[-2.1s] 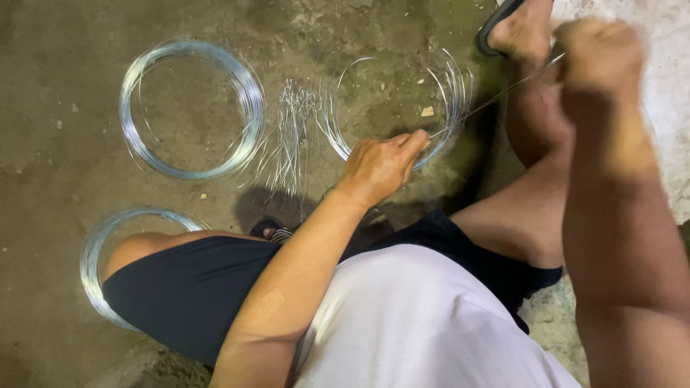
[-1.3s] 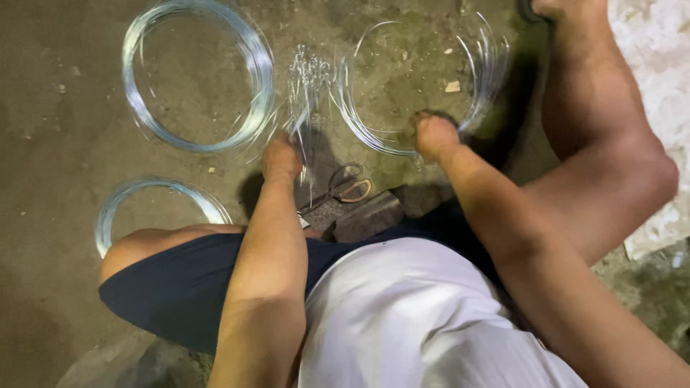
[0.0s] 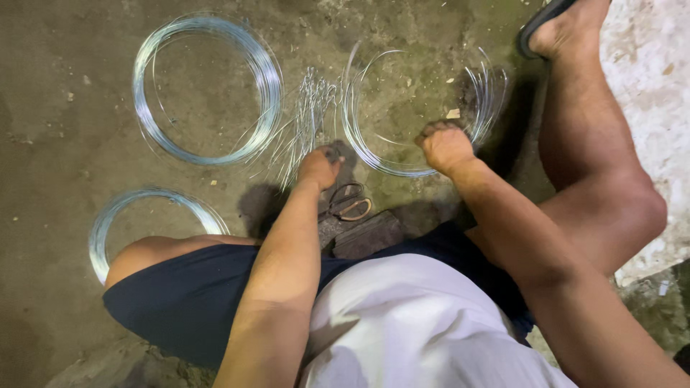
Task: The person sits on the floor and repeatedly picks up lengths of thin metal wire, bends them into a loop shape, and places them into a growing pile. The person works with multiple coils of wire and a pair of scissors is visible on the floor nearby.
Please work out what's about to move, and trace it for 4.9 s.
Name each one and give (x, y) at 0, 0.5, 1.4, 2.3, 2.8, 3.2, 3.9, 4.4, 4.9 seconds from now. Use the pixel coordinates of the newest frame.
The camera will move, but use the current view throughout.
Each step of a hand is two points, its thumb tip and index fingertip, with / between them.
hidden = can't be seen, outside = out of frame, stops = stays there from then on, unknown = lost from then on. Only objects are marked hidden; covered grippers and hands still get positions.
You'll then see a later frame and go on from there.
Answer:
thin metal wire length: (404, 174) (400, 185) (403, 235) (425, 133) (429, 130) (428, 133) (373, 168) (369, 167) (395, 167)
left hand: (344, 159)/(332, 147) (311, 101)/(315, 106) (372, 107)/(379, 102) (422, 142)/(419, 134) (424, 142)/(431, 133) (419, 137)/(427, 141) (368, 98)/(375, 97) (347, 91)/(357, 92) (241, 87)/(258, 95)
right hand: (427, 146)/(419, 142) (447, 189)/(449, 189) (433, 167)/(429, 147) (439, 121)/(441, 111) (444, 128)/(456, 101) (436, 132)/(441, 107) (384, 178)/(383, 160) (380, 168)/(381, 163) (473, 187)/(476, 183)

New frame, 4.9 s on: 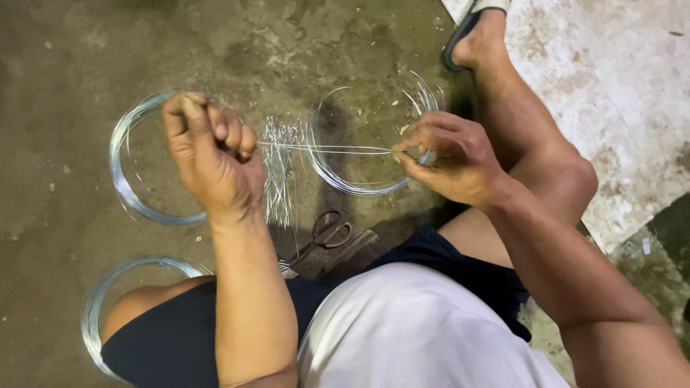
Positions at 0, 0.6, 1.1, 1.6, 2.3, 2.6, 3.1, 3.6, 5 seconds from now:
thin metal wire length: (329, 149) (348, 144) (377, 109) (386, 150) (377, 151) (375, 152) (379, 140) (379, 133) (383, 157)
left hand: (187, 107)/(203, 112) (193, 106)/(208, 112) (275, 112)/(253, 107) (383, 153)/(380, 144) (373, 146)/(375, 142) (373, 150)/(369, 153) (382, 150)/(380, 164) (383, 157)/(378, 161) (388, 159)/(387, 173)
right hand: (401, 155)/(400, 149) (420, 155)/(428, 152) (407, 130)/(407, 130) (389, 151)/(387, 152) (386, 151)/(382, 154) (383, 152)/(378, 153) (401, 162)/(402, 153) (396, 153)/(392, 160) (397, 170)/(403, 166)

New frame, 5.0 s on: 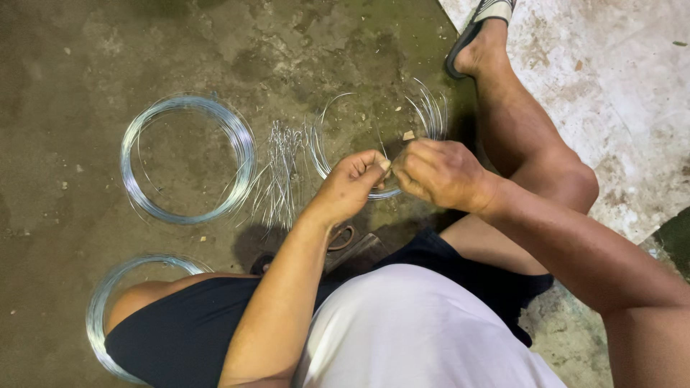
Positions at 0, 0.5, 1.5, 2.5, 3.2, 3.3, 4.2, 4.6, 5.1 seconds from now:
thin metal wire length: (386, 160) (396, 156) (283, 153) hidden hidden hidden hidden hidden hidden
thin metal wire length: hidden hidden hidden (371, 181) (418, 196) (404, 202) (405, 177) (384, 230) (387, 243)
left hand: (391, 162)/(391, 176) (385, 161)/(384, 155) (276, 169)/(276, 163) (340, 174)/(333, 183) (316, 169)/(314, 174) (314, 172)/(315, 175) (306, 156)/(308, 144) (327, 146)/(330, 132) (344, 131)/(350, 123)
right hand: (400, 173)/(405, 169) (414, 150)/(418, 155) (391, 159)/(393, 154) (390, 174)/(390, 176) (424, 196)/(424, 194) (425, 193)/(425, 192) (483, 140)/(504, 124) (412, 158)/(403, 142) (395, 164)/(380, 141)

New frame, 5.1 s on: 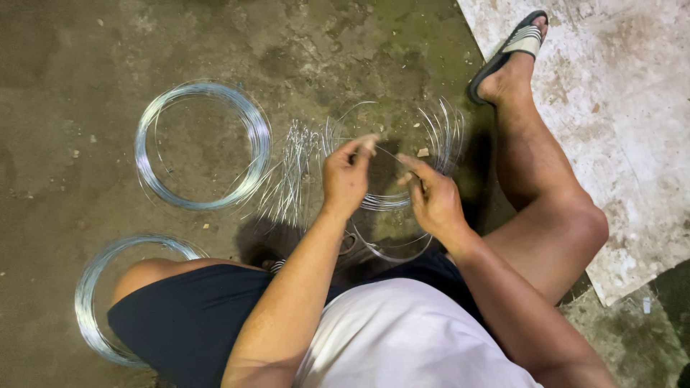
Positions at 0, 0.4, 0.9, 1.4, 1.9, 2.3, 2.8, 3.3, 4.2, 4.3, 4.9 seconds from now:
thin metal wire length: (397, 260) (396, 257) (400, 142) (399, 144) (398, 149) (395, 152) (354, 184) (354, 172) (370, 178) (369, 176) (397, 145)
left hand: (371, 144)/(376, 137) (364, 143)/(367, 137) (392, 154)/(394, 149) (394, 155)/(400, 149) (394, 156)/(402, 161) (392, 156)/(401, 160) (339, 124)/(349, 126) (293, 117)/(301, 119) (248, 135)/(262, 146) (249, 134)/(263, 142) (384, 157)/(384, 150)
right hand: (416, 183)/(404, 159) (380, 228)/(363, 222) (416, 135)/(421, 120) (407, 143)/(411, 127) (407, 148)/(410, 131) (404, 148)/(407, 131) (360, 192)/(361, 181) (388, 185)/(386, 181) (434, 195)/(441, 191) (434, 194)/(440, 191) (414, 162)/(415, 163)

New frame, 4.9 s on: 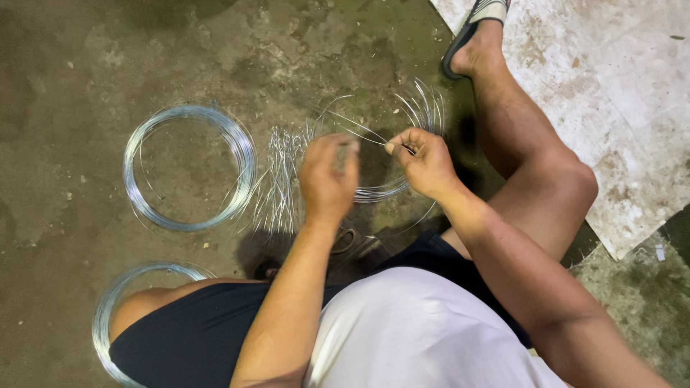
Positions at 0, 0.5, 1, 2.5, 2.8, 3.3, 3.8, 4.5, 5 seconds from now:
thin metal wire length: (369, 134) (380, 163) (378, 162) (384, 164) (386, 168) (389, 157) (386, 173) (427, 144) (300, 144)
left hand: (352, 149)/(351, 142) (376, 161)/(379, 155) (372, 159)/(373, 156) (386, 167)/(385, 180) (384, 162)/(385, 176) (388, 170)/(382, 171) (389, 172)/(389, 183) (384, 174)/(388, 169) (296, 169)/(294, 157)
right hand: (388, 148)/(390, 148) (383, 166)/(382, 167) (385, 162)/(384, 167) (394, 176)/(394, 173) (397, 177)/(404, 169) (401, 169)/(396, 172) (400, 183)/(398, 175) (481, 86)/(474, 95) (407, 111)/(407, 107)

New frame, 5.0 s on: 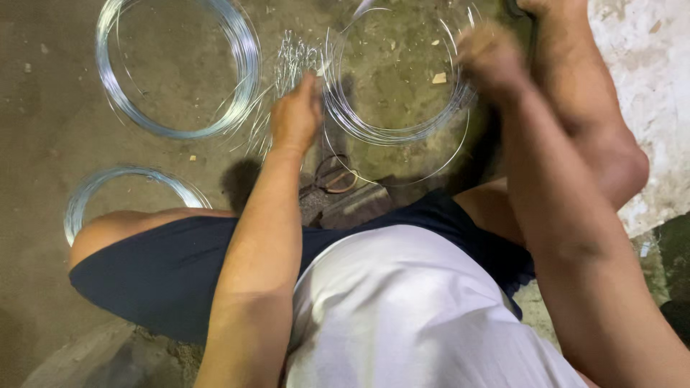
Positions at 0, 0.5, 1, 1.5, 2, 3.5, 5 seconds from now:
thin metal wire length: (326, 65) (292, 122) hidden hidden hidden hidden hidden
thin metal wire length: (410, 182) (409, 186) (396, 170) (388, 146) (431, 153) (392, 235) (403, 92)
left hand: (315, 96)/(315, 81) (278, 137)/(275, 133) (329, 156)/(325, 144) (320, 109)/(323, 101) (334, 76)/(340, 64) (383, 82)/(392, 78) (391, 81)/(397, 90)
right hand: (461, 53)/(463, 47) (405, 190)/(398, 186) (433, 157)/(434, 154) (437, 157)/(433, 145) (517, 91)/(542, 58) (389, 189)/(373, 184) (404, 106)/(407, 80)

